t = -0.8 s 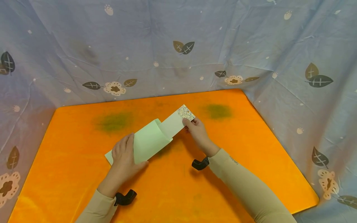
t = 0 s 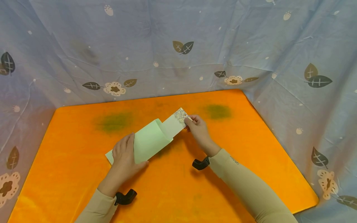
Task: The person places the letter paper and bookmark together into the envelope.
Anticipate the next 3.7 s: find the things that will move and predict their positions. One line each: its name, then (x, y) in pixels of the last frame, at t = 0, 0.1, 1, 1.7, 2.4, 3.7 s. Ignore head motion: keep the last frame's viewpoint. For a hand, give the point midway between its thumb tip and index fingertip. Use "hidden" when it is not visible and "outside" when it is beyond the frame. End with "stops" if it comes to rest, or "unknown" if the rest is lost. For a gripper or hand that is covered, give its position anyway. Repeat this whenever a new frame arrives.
folded letter paper with patterned bookmark: (174, 125) (173, 125) (171, 127) (169, 128) (167, 131) (165, 134)
right hand: (186, 119) (185, 119) (181, 123) (177, 128) (173, 131) (168, 136)

